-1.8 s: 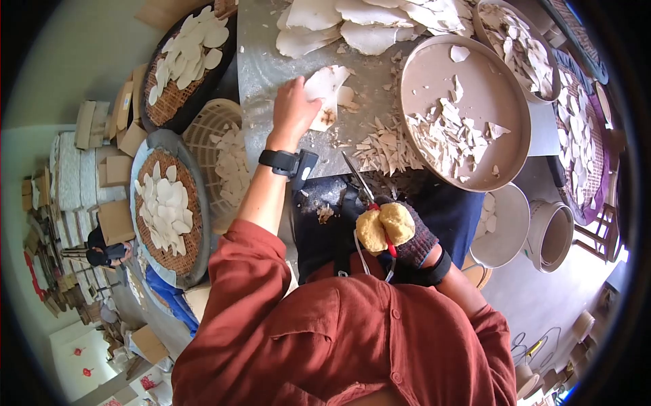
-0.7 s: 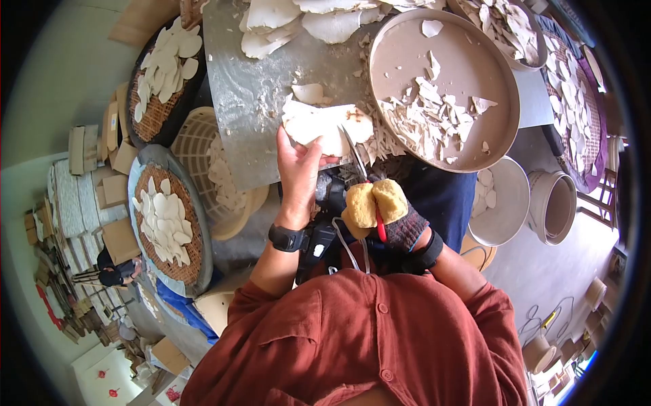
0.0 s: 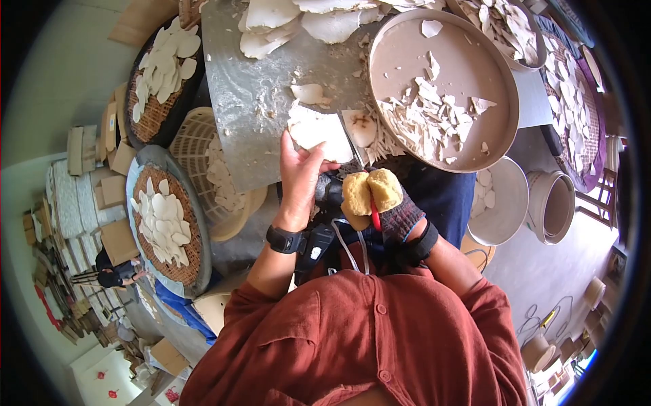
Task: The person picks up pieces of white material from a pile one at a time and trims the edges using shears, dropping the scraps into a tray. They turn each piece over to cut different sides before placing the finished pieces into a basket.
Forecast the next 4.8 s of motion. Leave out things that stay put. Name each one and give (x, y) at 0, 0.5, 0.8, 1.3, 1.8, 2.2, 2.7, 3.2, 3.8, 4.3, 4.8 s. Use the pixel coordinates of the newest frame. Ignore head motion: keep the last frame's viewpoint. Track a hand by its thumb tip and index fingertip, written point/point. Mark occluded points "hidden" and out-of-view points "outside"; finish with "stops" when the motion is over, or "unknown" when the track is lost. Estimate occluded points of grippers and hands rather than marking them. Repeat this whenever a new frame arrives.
shears with yellow padded handles: (365, 175) (368, 178) (368, 182) (368, 172) (370, 175) (363, 184) (362, 184) (361, 184) (363, 182) (364, 184) (351, 221)
small white slice: (318, 133) (326, 133) (326, 135) (338, 146) (331, 159) (312, 145) (319, 143) (323, 145) (329, 153) (308, 143) hidden
left hand: (325, 142)/(312, 127) (321, 147)/(301, 121) (320, 148)/(309, 123) (326, 157)/(323, 129) (323, 161)/(324, 136) (303, 145)/(285, 130) (310, 142)/(299, 121) (319, 145)/(313, 122) (324, 152)/(320, 129) (300, 144)/(289, 130) (264, 144)/(263, 133)
right hand: (354, 199)/(348, 188) (369, 190)/(358, 187) (357, 206)/(352, 199) (360, 189)/(353, 189) (360, 194)/(354, 192) (356, 211)/(352, 203) (355, 215)/(348, 201) (353, 216)/(346, 203) (361, 197)/(350, 195) (359, 222)/(351, 206) (351, 238)/(346, 226)

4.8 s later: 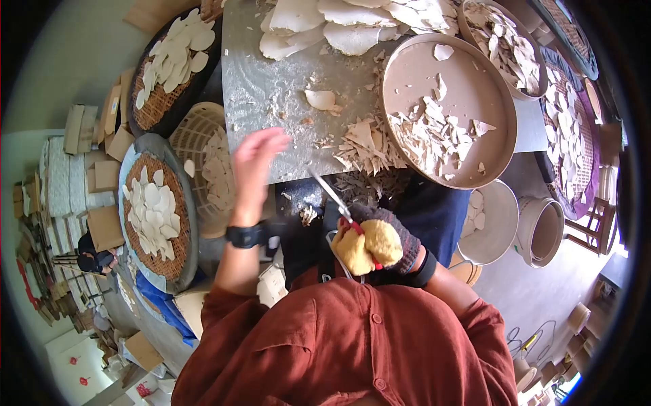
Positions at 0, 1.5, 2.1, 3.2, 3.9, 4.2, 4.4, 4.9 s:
shears with yellow padded handles: (353, 224) (360, 229) (468, 217) (411, 187) (490, 191) (490, 197) (478, 195) (462, 192)
small curved white scrap: (320, 99) (301, 128) (500, 50) hidden hidden hidden hidden hidden
stack of large white slices: hidden hidden (356, 16) (356, 16) (356, 16) (362, 12) (361, 12) (331, 11)
left hand: (278, 140)/(277, 130) (292, 127)/(298, 118) (469, 79)/(462, 58) (173, 93)/(227, 83) (336, 15)/(338, 22) outside/(341, 10) outside/(341, 8) (299, 20)/(294, 17)
right hand: (351, 241)/(348, 229) (358, 250)/(355, 234) (460, 232)/(450, 228) (395, 237)/(387, 200) (470, 206)/(468, 201) (473, 200)/(469, 210) (452, 200)/(451, 208) (441, 207)/(443, 203)

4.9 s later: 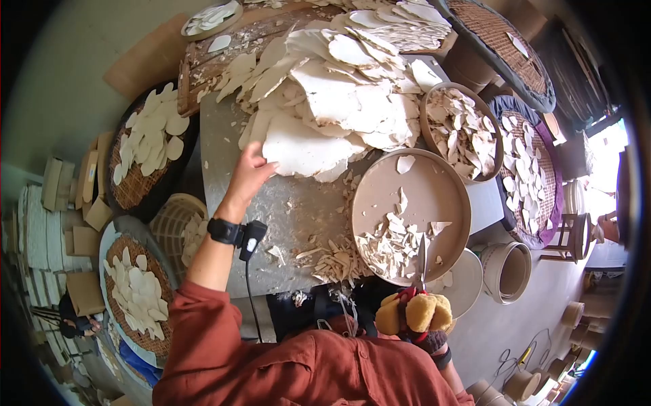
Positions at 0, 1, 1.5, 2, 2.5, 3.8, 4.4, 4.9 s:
shears with yellow padded handles: (419, 292) (430, 291) (389, 295) (356, 312) (355, 314) (338, 293) (333, 289) (335, 298)
stack of large white slices: (307, 148) (339, 120) (303, 186) (301, 195) stops
large white slice: hidden (313, 100) (267, 174) (268, 190) (261, 231) (299, 251) (288, 251) (277, 251)
left hand: (278, 159)/(273, 150) (310, 137)/(308, 131) (261, 225)/(261, 222) (273, 205)/(252, 165) (243, 219)/(240, 205) (286, 267)/(266, 234) unknown
right hand: (403, 307)/(404, 302) (411, 310)/(412, 299) (398, 307)/(385, 299) (354, 327)/(349, 316) (350, 332)/(349, 314) (339, 304)/(330, 297) (340, 294)/(330, 292) (340, 301)/(329, 301)

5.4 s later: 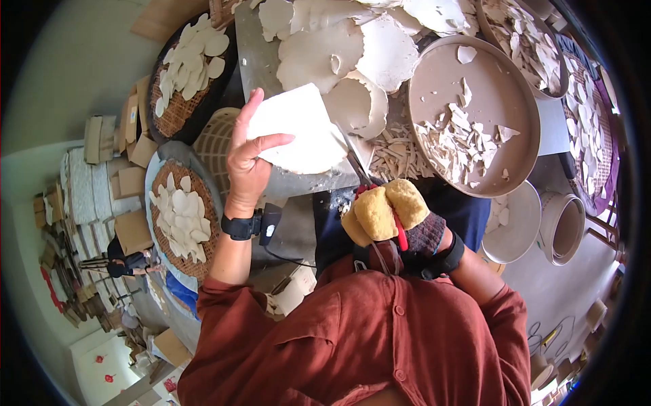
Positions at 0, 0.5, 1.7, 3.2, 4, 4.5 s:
shears with yellow padded handles: (370, 189) (415, 193) (399, 199) (397, 198) (399, 197) (405, 196)
large white slice: (297, 130) (356, 154) (350, 166) (357, 170) (353, 166) (363, 168)
left hand: (284, 140)/(293, 138) (340, 168)/(331, 146) (340, 176)/(318, 144) (352, 178)/(334, 148) (344, 176)/(321, 149) (347, 172)/(332, 141)
right hand: (373, 218)/(358, 202) (422, 200)/(405, 199) (400, 212)/(389, 208) (392, 215)/(385, 206) (387, 228)/(384, 212) (400, 208)/(393, 205)

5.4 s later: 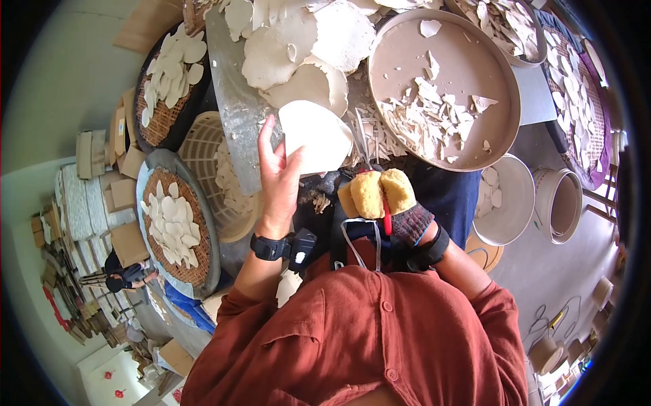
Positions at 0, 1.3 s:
shears with yellow padded handles: (372, 174) (387, 195)
large white slice: (314, 137) (327, 173)
left hand: (303, 149)/(281, 120) (317, 174)/(322, 130)
right hand: (370, 191)/(357, 184) (381, 211)/(382, 215)

